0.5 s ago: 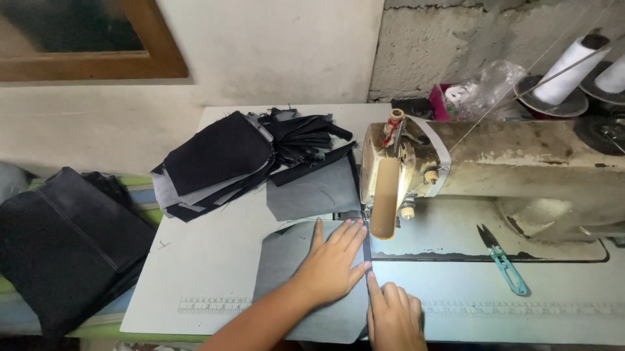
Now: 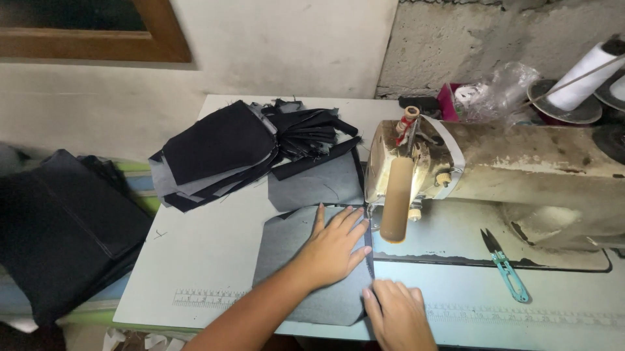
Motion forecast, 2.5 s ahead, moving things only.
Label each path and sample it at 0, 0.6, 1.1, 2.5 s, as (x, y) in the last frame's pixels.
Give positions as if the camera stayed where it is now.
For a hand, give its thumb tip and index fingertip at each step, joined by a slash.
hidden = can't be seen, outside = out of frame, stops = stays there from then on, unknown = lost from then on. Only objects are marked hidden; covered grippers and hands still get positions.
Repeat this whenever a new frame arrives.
grey denim pocket piece with dark folded hem: (311, 263) (314, 257) (313, 253) (313, 192)
left hand: (369, 250)/(368, 223) (362, 267)/(374, 247) (355, 288)/(370, 263) (343, 208)/(360, 212)
right hand: (365, 296)/(370, 306) (379, 310)/(374, 278) (382, 310)/(373, 283) (376, 253)/(371, 225)

